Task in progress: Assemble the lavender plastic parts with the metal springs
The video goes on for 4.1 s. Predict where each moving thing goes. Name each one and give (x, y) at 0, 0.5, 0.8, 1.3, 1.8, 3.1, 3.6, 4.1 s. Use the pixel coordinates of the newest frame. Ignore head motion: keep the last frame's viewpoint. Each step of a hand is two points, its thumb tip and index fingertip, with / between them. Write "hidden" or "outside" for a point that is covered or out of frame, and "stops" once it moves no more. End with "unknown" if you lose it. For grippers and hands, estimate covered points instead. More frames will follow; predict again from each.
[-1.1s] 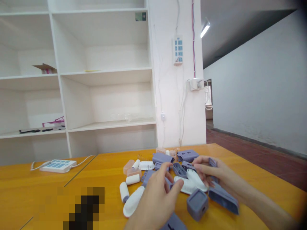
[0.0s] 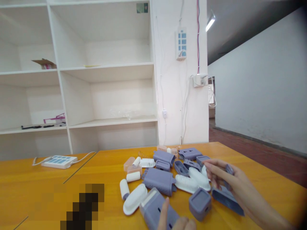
lavender perforated plate: (230, 172) (229, 172) (226, 177) (227, 177) (216, 200) hidden hidden (213, 217)
metal coil spring: hidden hidden hidden (211, 179) (176, 198) hidden hidden (177, 208)
lavender oval cup: (200, 204) (200, 204) (200, 204) (198, 204) (151, 200) (155, 206) (157, 210) (159, 213)
lavender case with keyhole slots: hidden (145, 203) (143, 204) (134, 199) stops
small white cylinder with lavender end: (125, 189) (114, 190) (104, 196) stops
right hand: (206, 163)/(204, 169) (208, 161)/(209, 169) (205, 163)/(204, 170) (210, 164)/(203, 163) (189, 196)/(187, 198) unknown

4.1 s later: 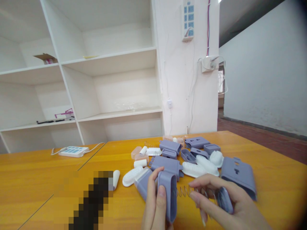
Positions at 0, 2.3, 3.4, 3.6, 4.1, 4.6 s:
lavender perforated plate: (224, 201) (185, 197) (175, 190) (180, 196) (175, 194) (164, 187)
metal coil spring: (186, 192) (195, 217) (195, 198) (201, 212) (200, 213) (183, 193)
lavender oval cup: (167, 195) hidden (225, 212) (237, 227) (236, 229) (214, 216)
left hand: (163, 180)/(162, 170) (185, 198)/(178, 196) (180, 198)/(171, 186) (184, 207)/(175, 191) (181, 201)/(171, 186) (169, 186)/(161, 176)
right hand: (191, 190)/(191, 191) outside/(185, 189) (200, 167)/(200, 183) (194, 176)/(195, 192) (197, 183)/(204, 197) (195, 195)/(191, 167)

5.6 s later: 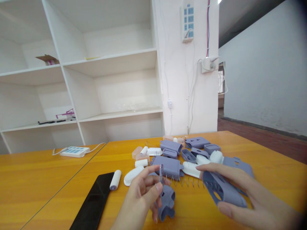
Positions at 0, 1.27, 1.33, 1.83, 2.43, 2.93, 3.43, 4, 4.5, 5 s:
lavender perforated plate: (161, 177) (162, 182) (161, 181) (161, 180) (152, 176) (147, 171) (154, 169) (152, 172) (156, 174) (182, 192)
metal coil spring: (186, 182) (185, 193) (185, 192) (185, 195) (182, 190) (177, 183) (173, 181) (174, 186) (173, 188) (189, 204)
lavender oval cup: (223, 190) (225, 203) (225, 201) (222, 204) (212, 197) (202, 193) (200, 196) (198, 197) hidden hidden
left hand: (165, 179)/(160, 167) (168, 184)/(166, 172) (168, 183)/(166, 173) (169, 182)/(167, 167) (160, 172)/(157, 166) (155, 169)/(152, 166) (157, 170)/(155, 168) (156, 174)/(154, 177) (161, 179)/(159, 178) (188, 213)/(178, 189)
right hand: (220, 202)/(205, 169) (224, 221)/(202, 172) (225, 222)/(202, 172) (224, 228)/(199, 175) (210, 212)/(197, 171) (196, 204)/(192, 169) (196, 205)/(187, 175) (194, 202)/(184, 176) unknown

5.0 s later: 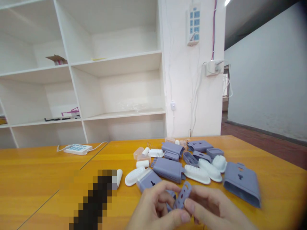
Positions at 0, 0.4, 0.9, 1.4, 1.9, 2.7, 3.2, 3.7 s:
lavender perforated plate: (183, 195) (186, 195) (188, 197) (187, 196) (186, 196) (184, 163) (193, 176) (197, 183)
metal coil spring: (190, 208) (209, 229) hidden hidden hidden (185, 190) (193, 195) (194, 203)
lavender oval cup: hidden hidden hidden hidden hidden (188, 207) (191, 210) (191, 215)
left hand: (189, 216)/(179, 192) (189, 208)/(177, 209) (190, 205)/(176, 208) (187, 202)/(177, 204) (188, 206)/(176, 202) (190, 168)/(182, 163) (199, 228)/(186, 174) (190, 223)/(189, 185)

